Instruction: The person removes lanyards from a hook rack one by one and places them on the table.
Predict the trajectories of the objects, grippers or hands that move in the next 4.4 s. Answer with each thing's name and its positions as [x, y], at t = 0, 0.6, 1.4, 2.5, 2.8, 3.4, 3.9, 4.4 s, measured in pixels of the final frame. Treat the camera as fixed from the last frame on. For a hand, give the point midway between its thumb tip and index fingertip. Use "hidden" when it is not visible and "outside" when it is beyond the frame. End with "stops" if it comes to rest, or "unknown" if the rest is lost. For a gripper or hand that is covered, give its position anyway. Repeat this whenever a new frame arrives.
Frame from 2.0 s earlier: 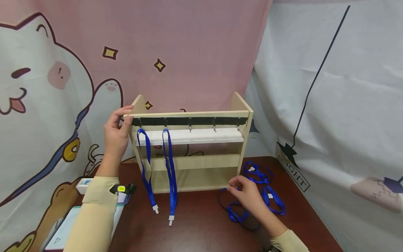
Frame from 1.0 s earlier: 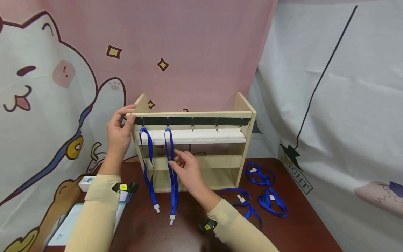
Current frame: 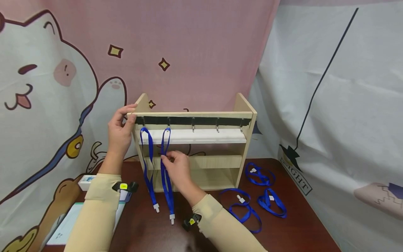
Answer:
blue lanyard with white clip: [166, 175] [164, 175] [164, 154] [182, 153] [193, 157] [207, 171] [203, 186] [203, 203]
right hand: [166, 158] [164, 158] [167, 152] [185, 151] [195, 154] [210, 166] [208, 183] [207, 201]

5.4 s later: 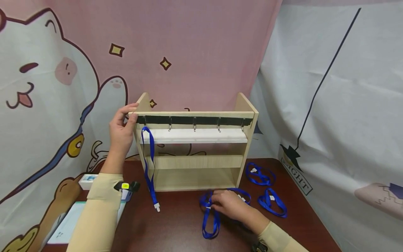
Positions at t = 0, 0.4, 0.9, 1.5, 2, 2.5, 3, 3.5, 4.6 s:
blue lanyard with white clip: [150, 169] [150, 169] [150, 169] [150, 169] [150, 169] [148, 158] [144, 155] [143, 154] [141, 150]
right hand: [217, 208] [216, 211] [213, 211] [199, 191] [164, 166] [148, 161] [144, 159] [144, 159] [143, 148]

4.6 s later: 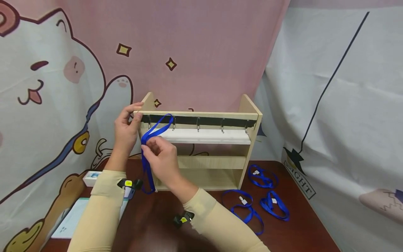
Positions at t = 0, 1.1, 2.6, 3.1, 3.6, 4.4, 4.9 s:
blue lanyard with white clip: [145, 148] [172, 179] [171, 205] [173, 218] [176, 224] stops
right hand: [147, 147] [174, 167] [177, 194] [182, 211] [184, 219] [185, 221] [185, 214]

